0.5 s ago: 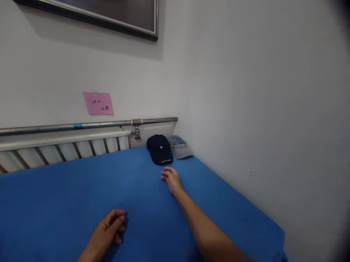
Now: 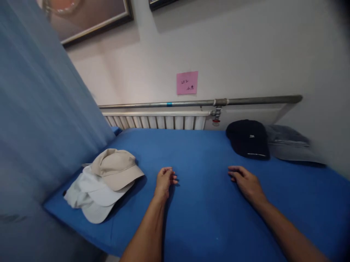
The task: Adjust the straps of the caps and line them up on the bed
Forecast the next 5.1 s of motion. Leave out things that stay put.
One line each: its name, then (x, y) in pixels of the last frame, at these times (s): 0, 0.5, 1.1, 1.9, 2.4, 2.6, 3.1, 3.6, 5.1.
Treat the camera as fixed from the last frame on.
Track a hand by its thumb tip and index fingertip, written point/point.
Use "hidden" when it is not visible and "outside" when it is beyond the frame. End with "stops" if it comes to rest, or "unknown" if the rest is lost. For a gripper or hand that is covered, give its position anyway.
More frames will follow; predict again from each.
beige baseball cap: (118, 168) (119, 169) (157, 153) (210, 180) (205, 176) (204, 174) (199, 173) stops
left hand: (173, 168)/(172, 168) (137, 176)/(139, 179) (163, 180)/(167, 185) unknown
right hand: (231, 171)/(229, 168) (231, 172)/(228, 169) (232, 171)/(230, 169) (226, 183)/(220, 177) (221, 189)/(217, 182) (213, 194)/(208, 186) (225, 190)/(221, 170) (231, 201)/(228, 207) (211, 174)/(208, 173)

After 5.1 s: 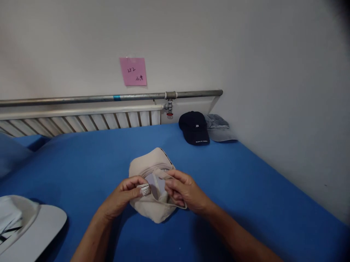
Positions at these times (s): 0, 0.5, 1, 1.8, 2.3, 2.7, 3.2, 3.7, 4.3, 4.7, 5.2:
beige baseball cap: (154, 183) (153, 184) (155, 183) (154, 183) (155, 182) (155, 183) (154, 183) (155, 185) (154, 195) stops
left hand: (146, 188)/(146, 189) (145, 190)/(145, 191) (148, 190)/(147, 193) (147, 188)/(147, 190) (149, 186)/(149, 187) (148, 187)/(149, 187) (152, 188)/(151, 189) (146, 189)/(144, 190) (144, 197)/(142, 200) (146, 198)/(145, 199) (152, 204)/(150, 202)
right hand: (165, 180)/(162, 179) (160, 188)/(162, 195) (157, 190)/(159, 194) (155, 186)/(158, 190) (155, 188)/(158, 193) (156, 189)/(159, 194) (156, 191)/(158, 192) (170, 184)/(164, 182) (163, 209)/(166, 214) (156, 205)/(158, 212) (155, 208)/(157, 212)

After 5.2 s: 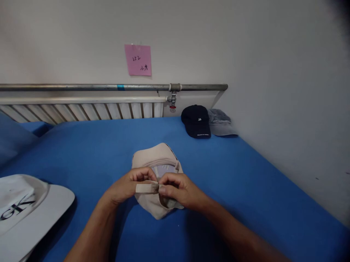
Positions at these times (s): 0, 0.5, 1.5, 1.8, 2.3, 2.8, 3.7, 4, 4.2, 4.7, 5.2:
left hand: (157, 185)/(154, 184) (155, 183)/(154, 179) (158, 190)/(153, 191) (157, 190)/(154, 191) (155, 195)/(149, 196) (155, 194)/(148, 195) (153, 186)/(152, 185) (152, 192)/(149, 195) (154, 188)/(155, 192) (150, 176)/(154, 168) (154, 180)/(156, 169)
right hand: (159, 188)/(160, 192) (160, 187)/(160, 189) (156, 196)/(162, 196) (156, 196)/(164, 197) (156, 195)/(165, 196) (157, 193)/(166, 196) (160, 183)/(165, 187) (158, 188)/(161, 189) (159, 190)/(159, 183) (163, 180)/(155, 176) (155, 189)/(160, 186)

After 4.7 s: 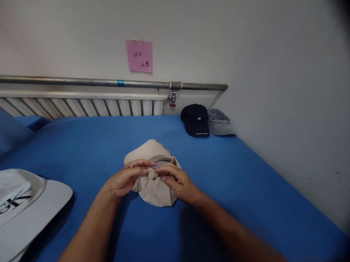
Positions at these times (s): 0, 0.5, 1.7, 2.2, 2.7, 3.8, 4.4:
left hand: (150, 172)/(154, 165) (154, 177)/(156, 166) (157, 177)/(155, 170) (157, 175)/(154, 169) (158, 176)/(154, 170) (155, 175)/(152, 169) (158, 181)/(160, 176)
right hand: (163, 177)/(155, 172) (155, 185)/(160, 182) (164, 179)/(166, 183) (162, 180)/(162, 184) (161, 178)/(161, 184) (163, 179)/(160, 172) (174, 177)/(168, 173)

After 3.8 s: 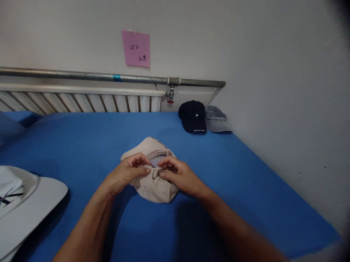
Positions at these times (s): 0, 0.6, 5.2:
beige baseball cap: (151, 170) (155, 168) (141, 184)
left hand: (152, 170)/(149, 164) (155, 176)/(156, 172) unknown
right hand: (160, 174)/(157, 167) (171, 172)/(165, 168) (167, 165)/(161, 162)

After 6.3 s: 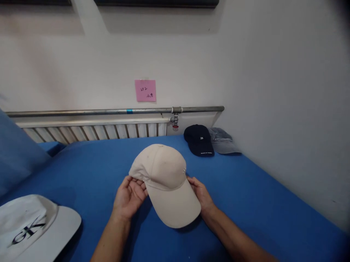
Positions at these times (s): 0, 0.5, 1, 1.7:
beige baseball cap: (165, 182) (160, 194) (167, 199) (147, 186)
left hand: (133, 174)/(141, 169) (139, 178)/(143, 174) (145, 183)/(149, 178) (127, 178)/(128, 169)
right hand: (184, 177)/(182, 178) (188, 178)/(182, 179) (197, 171)/(187, 171) (172, 195)/(168, 192)

